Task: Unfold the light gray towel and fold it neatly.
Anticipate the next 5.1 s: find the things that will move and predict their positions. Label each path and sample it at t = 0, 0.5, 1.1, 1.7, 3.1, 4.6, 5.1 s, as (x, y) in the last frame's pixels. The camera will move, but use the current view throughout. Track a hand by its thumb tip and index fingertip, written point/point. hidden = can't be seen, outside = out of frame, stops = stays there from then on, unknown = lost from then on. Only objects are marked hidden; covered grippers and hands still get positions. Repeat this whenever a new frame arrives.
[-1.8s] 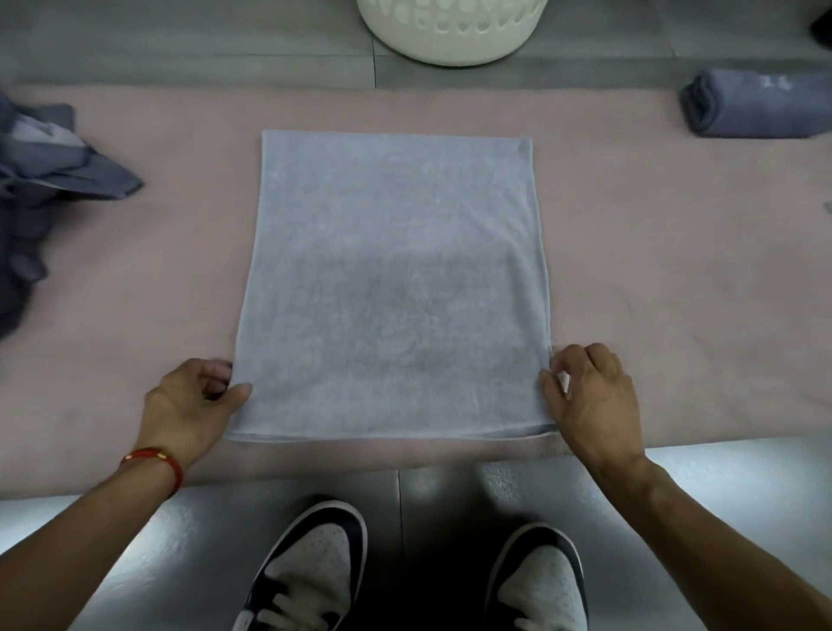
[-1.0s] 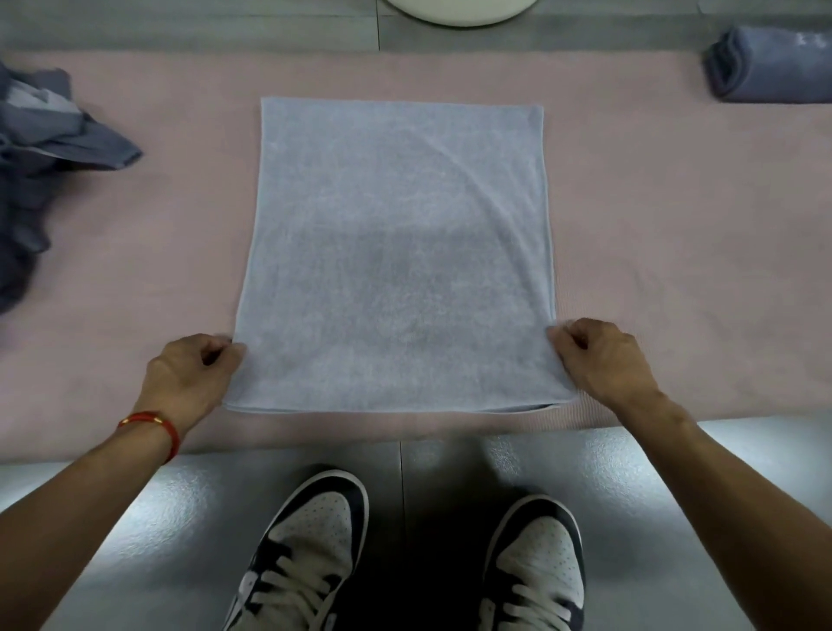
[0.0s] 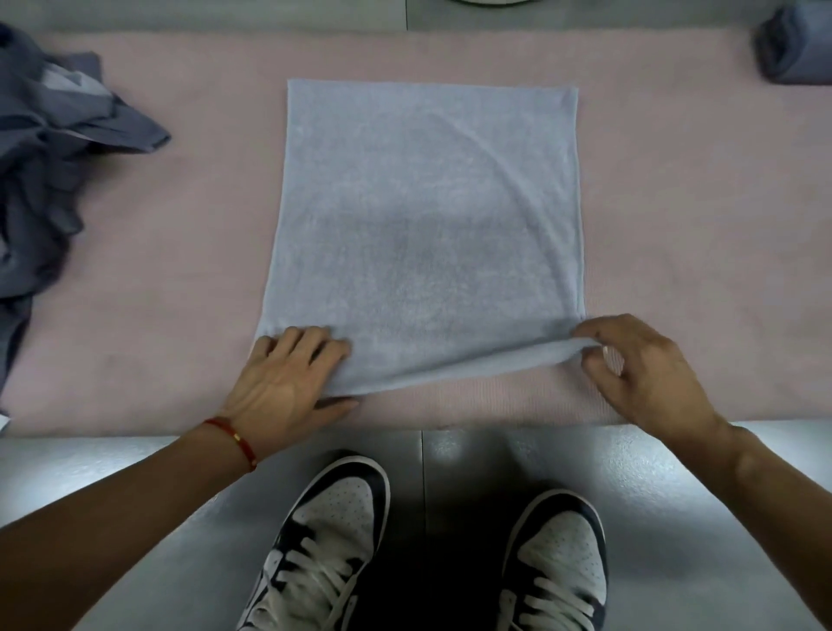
light gray towel: (429, 237) (429, 242) (424, 242) (426, 239) (426, 235) (340, 249) (348, 234)
left hand: (350, 399)/(340, 355) (279, 319)/(276, 322) (259, 177)/(256, 185) (278, 156)/(272, 161) (427, 263)/(433, 217) (270, 261)/(277, 256) (289, 259)/(268, 244)
right hand: (588, 347)/(575, 335) (610, 318)/(596, 325) (595, 165)/(593, 163) (570, 161)/(572, 170) (545, 226)/(576, 219) (303, 202)/(307, 208) (387, 163)/(430, 141)

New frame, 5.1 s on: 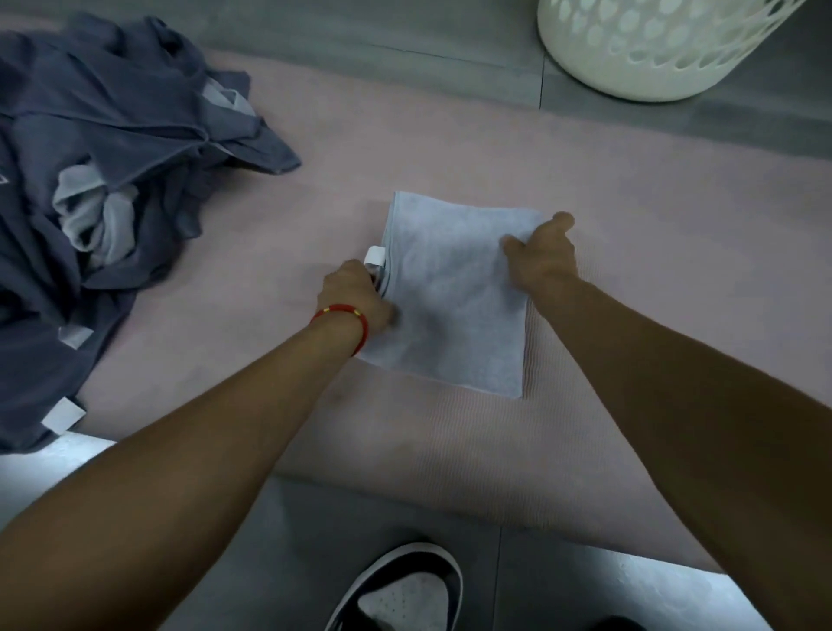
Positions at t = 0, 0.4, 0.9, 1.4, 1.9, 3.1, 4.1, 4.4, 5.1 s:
light gray towel: (452, 294) (469, 293) (653, 382) (630, 377) (644, 362) (622, 369) (776, 363) outside outside
left hand: (390, 308)/(369, 286) (405, 307)/(383, 288) (592, 299)/(624, 288) (611, 354)/(631, 309) (554, 422)/(589, 379) (538, 318)/(515, 306) (645, 295)/(611, 297) outside outside
right hand: (511, 234)/(556, 220) (526, 247)/(549, 243) (680, 450)/(690, 468) (638, 348)/(671, 305) (666, 472)/(645, 387) (639, 357)/(664, 326) (810, 361)/(756, 353) outside outside

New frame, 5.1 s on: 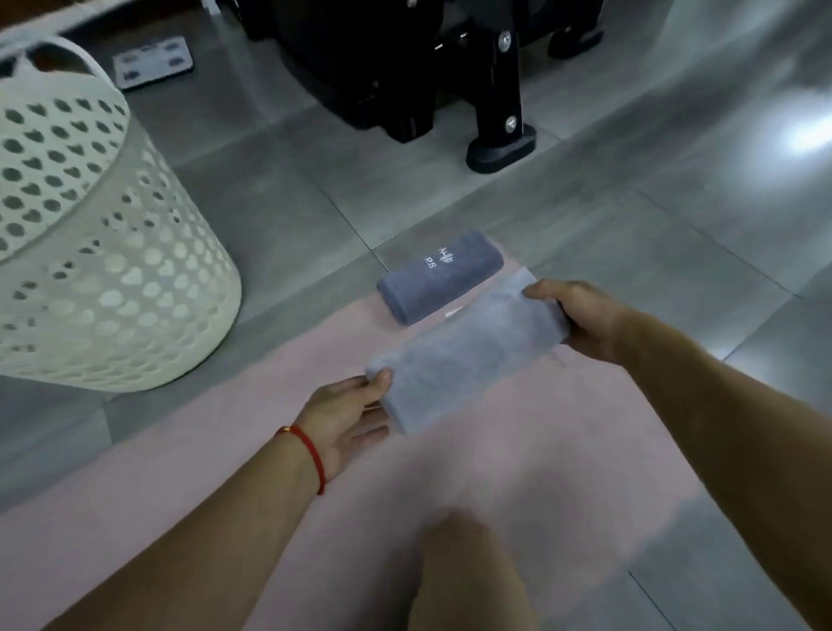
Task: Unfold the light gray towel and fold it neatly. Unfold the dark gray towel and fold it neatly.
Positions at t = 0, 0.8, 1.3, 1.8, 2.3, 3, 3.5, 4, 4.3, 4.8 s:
light gray towel: (468, 351) (476, 321) (479, 315) (476, 313) (486, 315) stops
left hand: (394, 373)/(398, 380) (427, 333)/(428, 349) (488, 350)/(465, 314) (479, 359)/(469, 307) (206, 616)/(186, 555) outside outside outside outside outside
right hand: (526, 296)/(519, 302) (519, 268)/(522, 283) (488, 301)/(491, 273) (483, 300)/(490, 273) (271, 552)/(258, 500) outside outside outside outside outside

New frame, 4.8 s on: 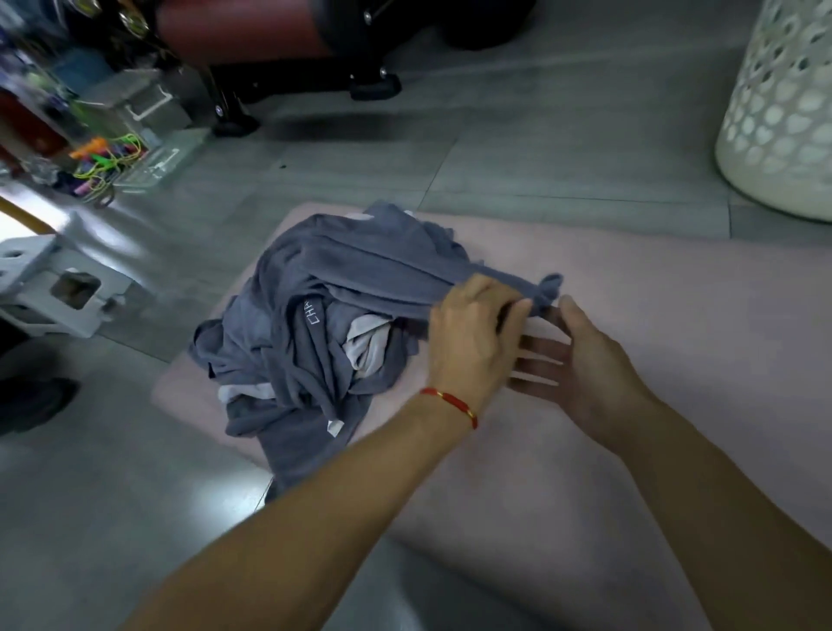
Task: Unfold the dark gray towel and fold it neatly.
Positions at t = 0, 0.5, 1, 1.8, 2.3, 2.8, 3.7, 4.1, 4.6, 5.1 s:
dark gray towel: (390, 267) (458, 311) (686, 344) (673, 512) (701, 490) (693, 461) outside outside outside outside
left hand: (518, 301)/(516, 310) (626, 337)/(657, 272) outside outside outside outside outside outside outside outside
right hand: (553, 302)/(520, 312) (820, 270)/(819, 276) outside outside outside outside unknown

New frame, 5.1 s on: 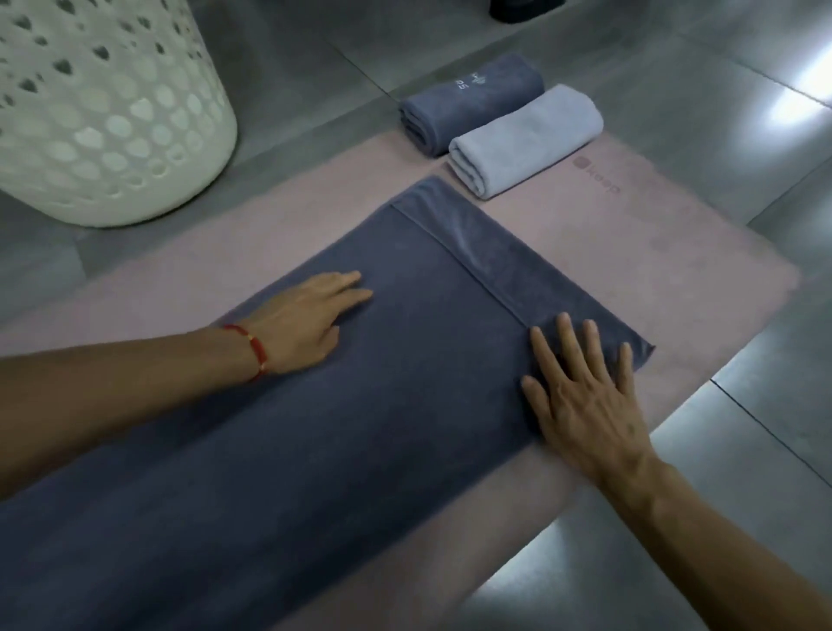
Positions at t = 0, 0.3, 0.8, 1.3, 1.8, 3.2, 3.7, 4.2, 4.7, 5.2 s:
dark gray towel: (312, 423) (213, 481) (85, 572) (111, 597) (15, 619) outside outside (107, 605) (198, 522) (168, 541)
left hand: (331, 327)/(360, 290) (28, 557)/(65, 496) outside outside outside outside outside outside outside outside
right hand: (531, 379)/(542, 341) (344, 461)/(356, 414) outside outside outside outside outside outside (146, 382)/(134, 364) (63, 504)/(77, 452)

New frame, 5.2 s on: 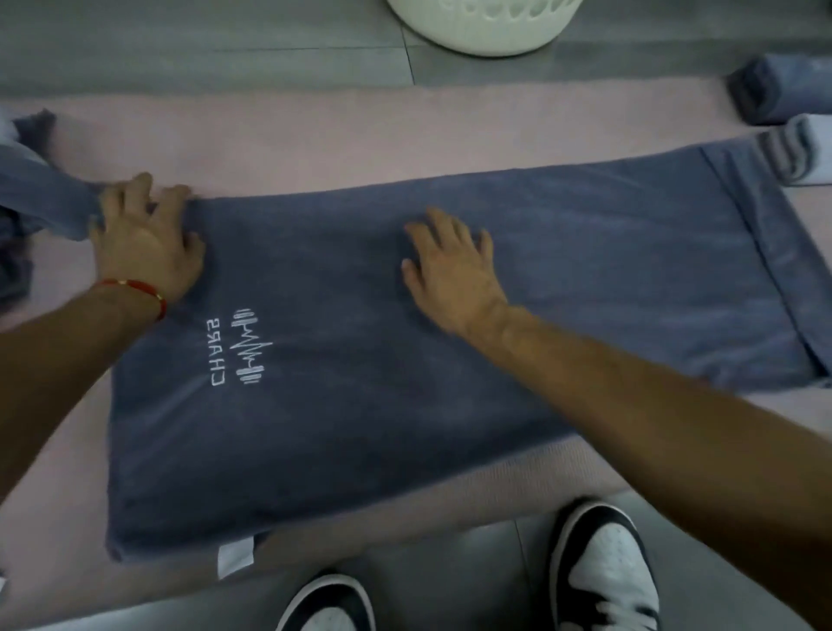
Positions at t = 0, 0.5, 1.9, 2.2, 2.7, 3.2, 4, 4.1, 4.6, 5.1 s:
dark gray towel: (455, 332) (473, 319) (632, 296) (638, 312) (642, 289) (664, 284) (654, 290) (658, 296) (669, 282) (665, 276)
left hand: (186, 235)/(173, 200) (110, 544)/(139, 484) (338, 235)/(336, 217) (628, 112)/(623, 124) (750, 106)/(741, 106) (739, 137)/(740, 139) (743, 135)/(753, 132) (751, 134)/(756, 133) (728, 151)/(735, 143) (764, 151)/(775, 146)
right hand: (410, 262)/(417, 228) (189, 557)/(197, 511) (639, 344)/(644, 349) (825, 360)/(804, 368) outside outside outside outside outside outside

